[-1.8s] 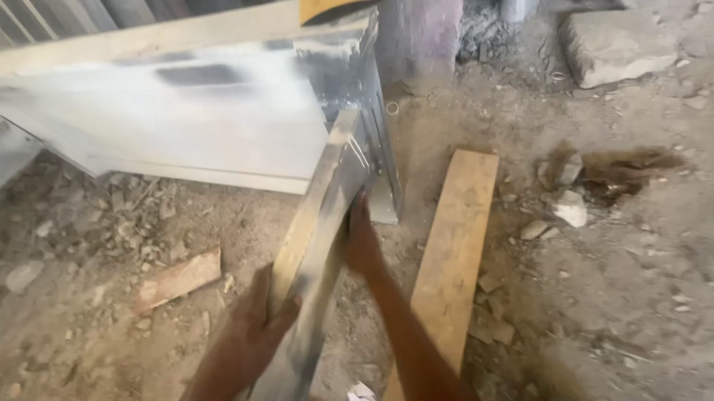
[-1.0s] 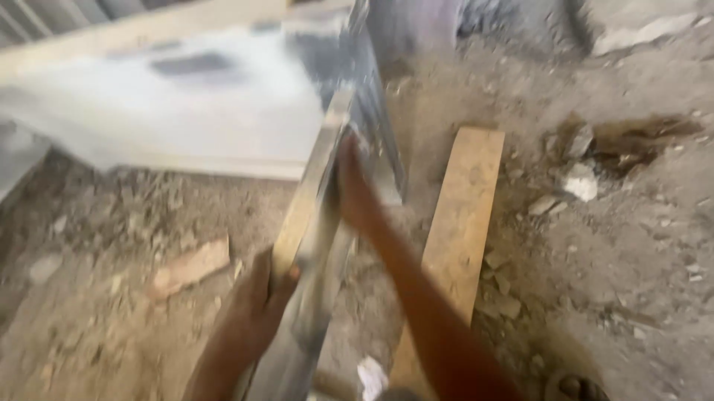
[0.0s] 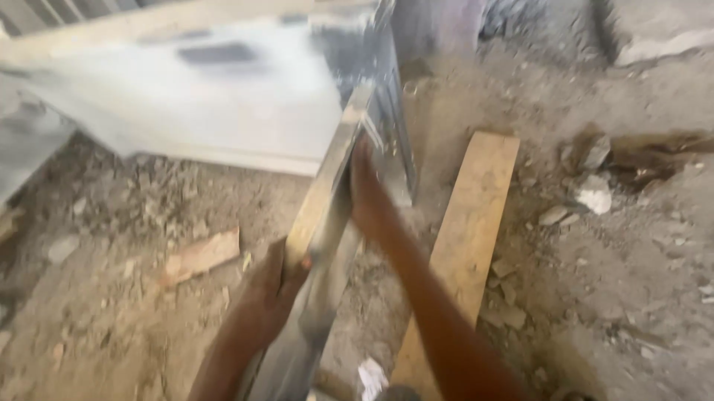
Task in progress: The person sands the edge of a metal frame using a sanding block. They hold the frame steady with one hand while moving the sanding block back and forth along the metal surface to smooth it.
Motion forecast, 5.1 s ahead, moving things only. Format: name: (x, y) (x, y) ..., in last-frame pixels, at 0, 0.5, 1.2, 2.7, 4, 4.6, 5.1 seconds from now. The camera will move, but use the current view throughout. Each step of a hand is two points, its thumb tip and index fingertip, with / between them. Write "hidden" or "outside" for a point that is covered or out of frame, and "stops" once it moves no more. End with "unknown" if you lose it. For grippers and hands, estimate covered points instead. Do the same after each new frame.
dark folded sandpaper piece: (355, 156) (342, 183) (353, 165) (244, 394) (435, 189) (339, 108) (355, 91)
left hand: (307, 260)/(304, 271) (301, 266)/(286, 248) (292, 256)/(298, 254) (28, 323)/(113, 285) unknown
right hand: (363, 146)/(361, 137) (334, 239)/(346, 175) (336, 184)/(364, 145) (301, 385)/(243, 393) (449, 190)/(446, 180) (352, 140)/(335, 126) (354, 144)/(340, 119)

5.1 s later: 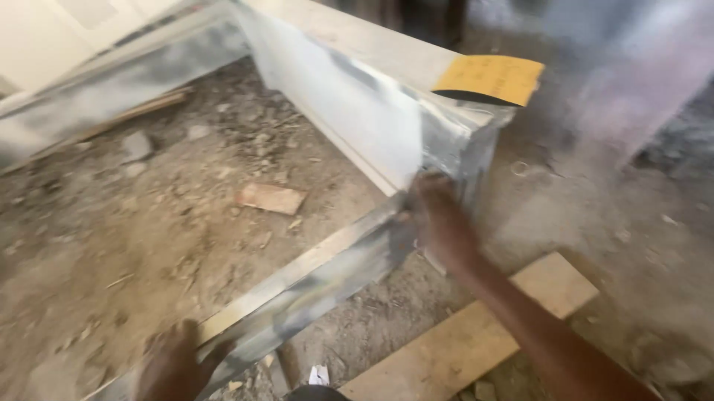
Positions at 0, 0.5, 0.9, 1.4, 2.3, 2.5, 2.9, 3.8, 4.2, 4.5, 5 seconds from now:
dark folded sandpaper piece: (424, 184) (360, 232) (337, 237) (364, 237) (395, 208) (419, 183) (419, 182) (407, 206) (418, 182) (392, 209) (430, 181)
left hand: (216, 337)/(200, 340) (221, 359)/(197, 344) (342, 250)/(362, 220) (349, 275)/(367, 226) (398, 237)/(415, 214) (419, 214)/(433, 190) (415, 220)/(426, 197) (408, 227)/(418, 201) (414, 209)/(413, 208) (400, 227)/(414, 197) (423, 213)/(433, 182)
right hand: (394, 225)/(399, 197) (356, 251)/(350, 247) (380, 227)/(356, 230) (441, 162)/(493, 121) (433, 150)/(483, 128) (426, 148)/(471, 129) (427, 149)/(461, 136) (440, 165)/(484, 139) (439, 159)/(474, 144) (438, 161)/(493, 134) (442, 156)/(479, 137)

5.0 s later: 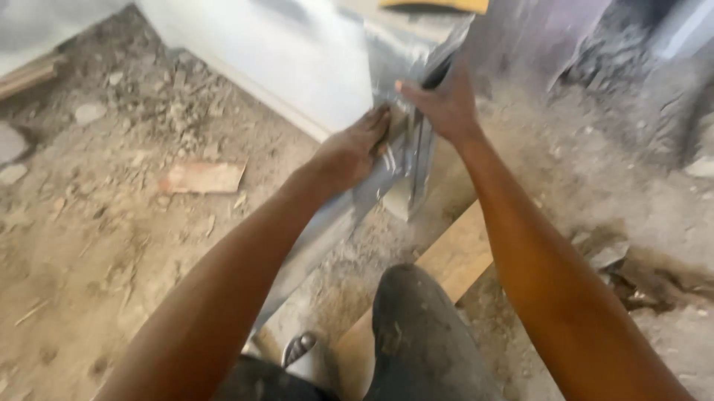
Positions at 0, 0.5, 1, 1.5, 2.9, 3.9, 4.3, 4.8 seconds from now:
dark folded sandpaper piece: (379, 117) (365, 124) (355, 171) (363, 217) (386, 191) (338, 208) (364, 185) (358, 178)
left hand: (378, 155)/(381, 118) (370, 163)/(381, 123) (360, 193)/(374, 145) (351, 221)/(374, 209) (327, 211)/(312, 187) (335, 211)/(318, 188) (332, 184)/(321, 187) (325, 183)/(320, 189)
right hand: (388, 84)/(423, 58) (388, 85)/(437, 47) (392, 90)/(429, 80) (400, 124)/(439, 89) (377, 200)/(388, 184) (335, 235)/(356, 198) (342, 219)/(370, 181) (347, 213)/(372, 165)

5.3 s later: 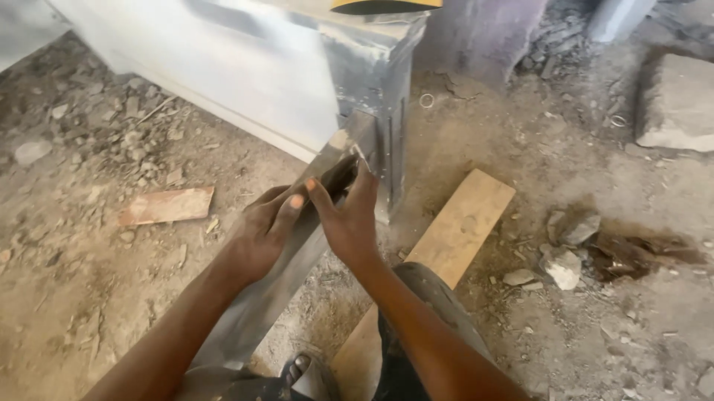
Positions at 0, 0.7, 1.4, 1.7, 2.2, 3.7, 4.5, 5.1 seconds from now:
dark folded sandpaper piece: (344, 178) (367, 171) (343, 169) (353, 176) (348, 172) (188, 274) (351, 192) (336, 172)
curled yellow sandpaper sheet: (385, 4) (385, 4) (385, 4) outside outside outside stops
flat metal scraper blade: (395, 22) (395, 22) (395, 22) outside (334, 18) (348, 14) stops
left hand: (305, 197)/(317, 180) (326, 226)/(318, 175) (337, 192)/(334, 194) (334, 193)/(335, 192) (335, 187)/(342, 181) (177, 318)/(181, 318) (314, 242)/(298, 186) (275, 207)/(284, 188)
right hand: (304, 181)/(345, 156) (372, 181)/(370, 150) (366, 127)/(387, 48) outside (360, 17)/outside (361, 38)/outside (361, 204)/(361, 175) (327, 191)/(343, 148)

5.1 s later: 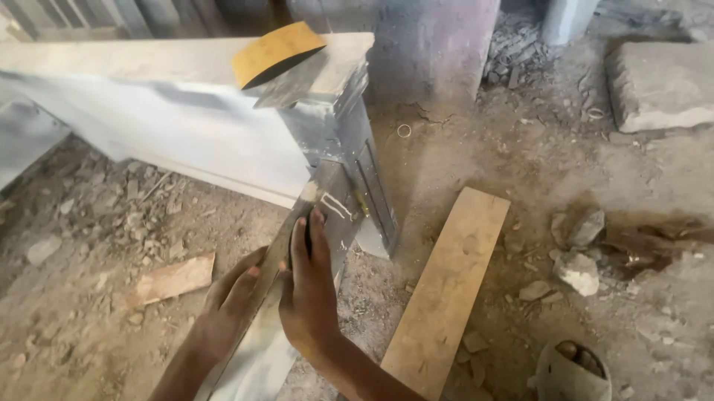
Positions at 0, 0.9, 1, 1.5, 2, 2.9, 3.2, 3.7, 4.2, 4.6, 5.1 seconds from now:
dark folded sandpaper piece: (306, 228) (303, 217) (255, 293) (302, 228) (311, 201) (310, 174) (314, 178) (282, 242) (339, 246) (352, 238) (328, 255)
left hand: (254, 274)/(263, 251) (204, 263)/(224, 242) (199, 267)/(221, 244) (212, 270)/(239, 252) (231, 264)/(254, 253) (246, 265)/(257, 250) (239, 264)/(261, 255) (229, 270)/(243, 248) (277, 276)/(268, 251) (289, 285)/(271, 247) (283, 285)/(271, 249)
right hand: (301, 248)/(307, 205) (290, 253)/(288, 260) (283, 282)/(277, 290) (308, 233)/(296, 238) (289, 208)/(294, 207) (300, 208)/(298, 195) (298, 219)/(292, 203) (271, 274)/(257, 274) (340, 253)/(340, 232) (342, 240)/(361, 217) (324, 253)/(345, 229)

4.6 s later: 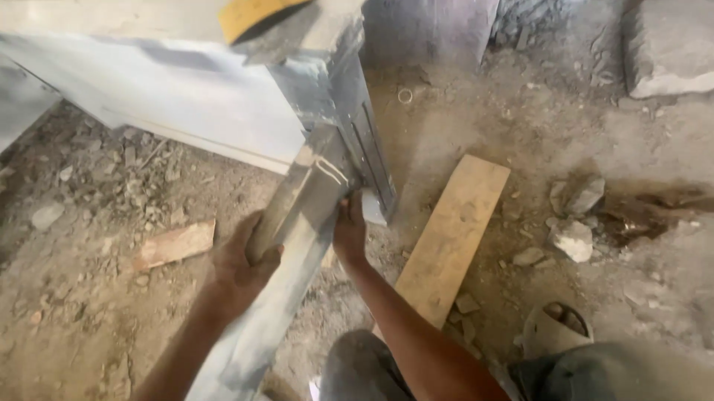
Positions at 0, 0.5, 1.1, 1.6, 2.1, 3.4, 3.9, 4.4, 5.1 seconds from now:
dark folded sandpaper piece: (347, 203) (323, 219) (335, 199) (318, 202) (319, 193) (330, 187) (359, 187) (344, 170) (362, 161)
right hand: (337, 204)/(356, 182) (318, 216)/(340, 194) (336, 193)/(333, 182) (330, 190)/(319, 197) (316, 217)/(328, 179) (319, 209)/(342, 169) (359, 189)/(350, 190) (328, 184)/(354, 154) (355, 152)/(350, 143)

